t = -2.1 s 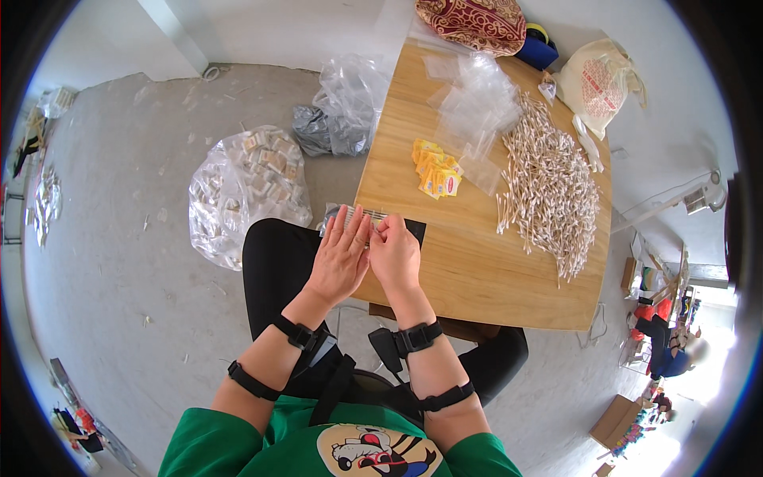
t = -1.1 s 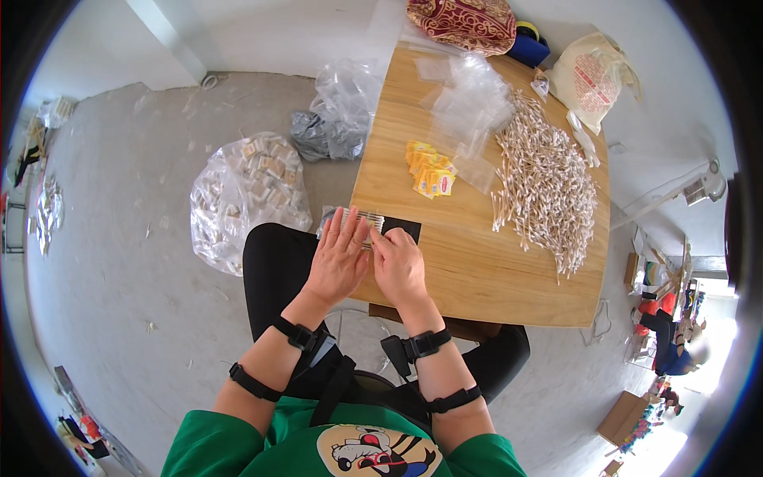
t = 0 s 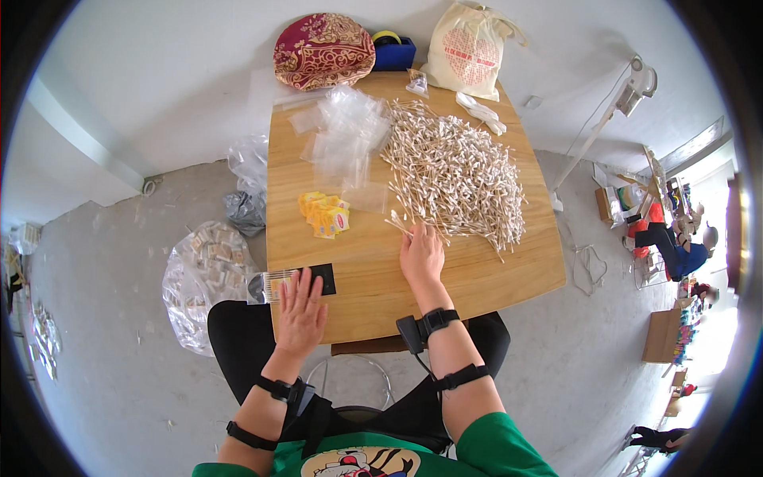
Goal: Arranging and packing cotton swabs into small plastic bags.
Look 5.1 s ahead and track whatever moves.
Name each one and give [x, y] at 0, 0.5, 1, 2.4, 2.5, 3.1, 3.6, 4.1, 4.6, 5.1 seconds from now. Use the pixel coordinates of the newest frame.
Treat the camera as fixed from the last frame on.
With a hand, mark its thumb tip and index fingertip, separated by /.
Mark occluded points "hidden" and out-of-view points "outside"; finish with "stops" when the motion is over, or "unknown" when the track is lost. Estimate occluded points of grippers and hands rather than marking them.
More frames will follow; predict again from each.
small bunch of cotton swabs: [408, 227] [370, 279] [367, 282] [352, 282] [354, 283] [369, 280] [373, 278] stops
left hand: [320, 305]/[314, 275] [359, 295]/[354, 265] [355, 294]/[350, 279] [356, 296]/[352, 292] [357, 295]/[352, 292] [359, 298]/[355, 293] stops
right hand: [404, 238]/[412, 233] [391, 278]/[390, 272] [386, 283]/[387, 281] [358, 275]/[363, 276] [360, 272]/[364, 275] [384, 283]/[387, 282] [397, 268]/[400, 266] [381, 276]/[385, 274] [395, 258]/[399, 258] [388, 289]/[391, 286]

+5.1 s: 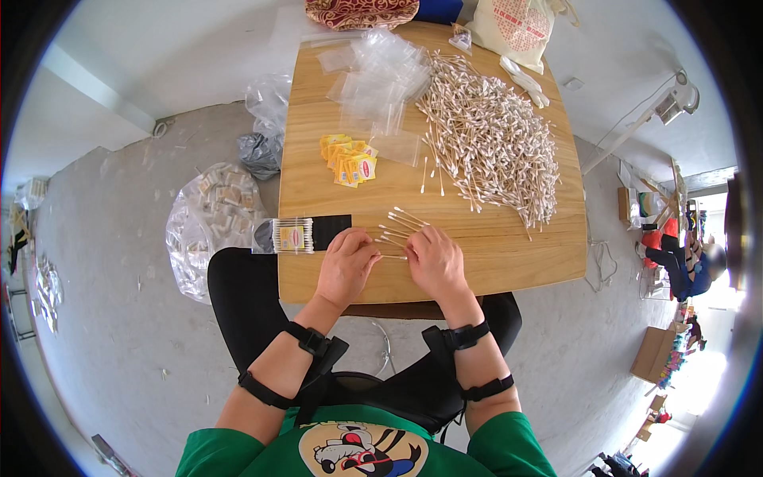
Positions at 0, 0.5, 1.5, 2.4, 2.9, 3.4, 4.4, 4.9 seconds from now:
small bunch of cotton swabs: [397, 235] [401, 235] [388, 245] [381, 249] stops
left hand: [379, 259]/[375, 252] [377, 258]/[374, 252] [385, 262]/[384, 230] [379, 271]/[379, 240] [383, 270]/[381, 238] [383, 266]/[374, 228] stops
right hand: [409, 251]/[412, 248] [428, 230]/[430, 218] [405, 237]/[394, 219] [429, 198]/[434, 197] [406, 230]/[408, 231] [398, 239]/[398, 237] [446, 197]/[452, 196] [400, 236]/[403, 237]

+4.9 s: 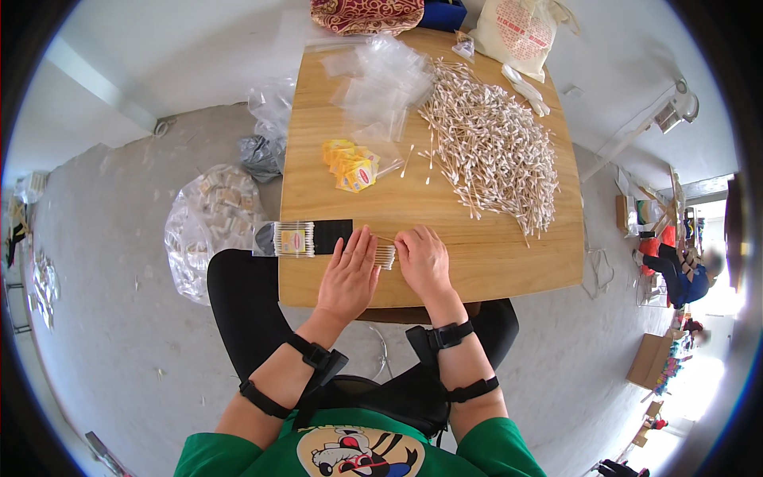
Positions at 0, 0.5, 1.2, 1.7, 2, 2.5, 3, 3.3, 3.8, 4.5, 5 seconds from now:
right hand: [399, 241]/[403, 242] [406, 191]/[409, 172] [417, 206]/[421, 200] [430, 224]/[431, 215] [419, 234]/[422, 225] [392, 239]/[390, 237] [387, 265]/[397, 229] [384, 266]/[392, 233] [380, 266]/[385, 229] [406, 267]/[395, 263] [406, 267]/[394, 259]

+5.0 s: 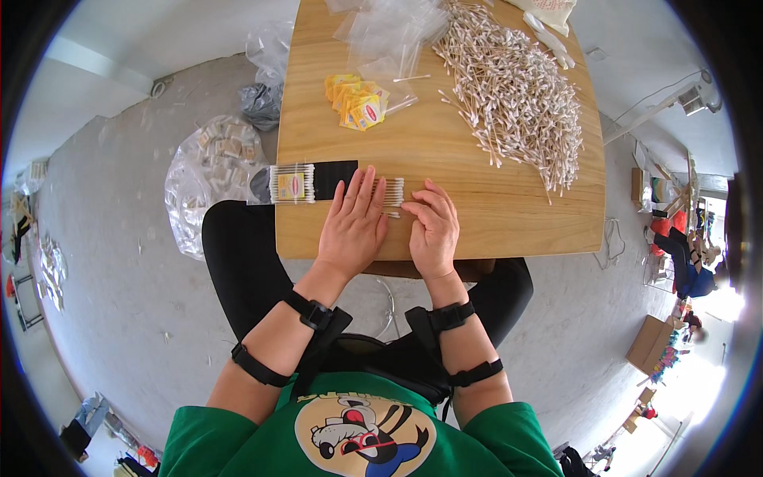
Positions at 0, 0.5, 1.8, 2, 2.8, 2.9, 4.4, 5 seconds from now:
single cotton swab: [391, 215] [392, 214] [414, 273] [425, 265] hidden hidden hidden hidden
right hand: [419, 217]/[406, 207] [418, 207]/[410, 201] [436, 269]/[436, 267] [438, 273]/[439, 273] [440, 174]/[439, 173] [433, 174]/[432, 172] [402, 214]/[403, 180] [417, 219]/[404, 206]

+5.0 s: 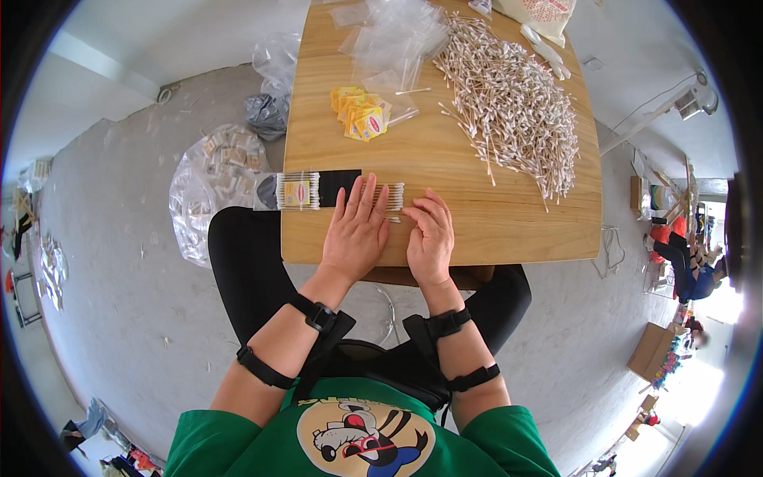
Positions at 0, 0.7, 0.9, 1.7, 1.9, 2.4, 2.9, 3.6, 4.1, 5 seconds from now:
small bunch of cotton swabs: [387, 199] [388, 200] [388, 200] [386, 201] [389, 202] [390, 201] [388, 202] [389, 202] [386, 203] [346, 192]
single cotton swab: [490, 172] [490, 172] [490, 172] [490, 172] [491, 175] [401, 169] hidden hidden hidden hidden
right hand: [418, 227]/[406, 215] [417, 224]/[406, 204] [415, 223]/[407, 201] [438, 204]/[439, 187] [495, 187]/[502, 182] [423, 178]/[426, 178] [406, 193]/[402, 182] [392, 221]/[401, 184] [394, 220]/[405, 184] [358, 211]/[365, 173]

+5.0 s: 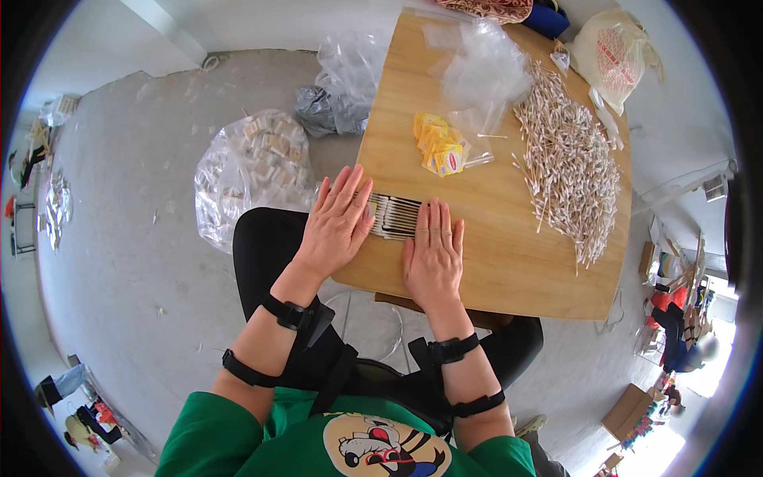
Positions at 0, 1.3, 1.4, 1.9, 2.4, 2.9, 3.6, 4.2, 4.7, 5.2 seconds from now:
small bunch of cotton swabs: [403, 218] [401, 217] [400, 216] [394, 218] [388, 215] [389, 215] hidden hidden hidden hidden
loose handful of cotton swabs: hidden hidden hidden hidden hidden hidden hidden hidden [514, 225] [490, 221]
right hand: [410, 240]/[426, 205] [408, 237]/[423, 200] [406, 237]/[422, 200] [401, 236]/[415, 198] [387, 231]/[399, 195] [416, 210]/[423, 180] [390, 208]/[389, 183] [478, 220]/[497, 211] [495, 231]/[508, 211] [533, 277]/[548, 267]

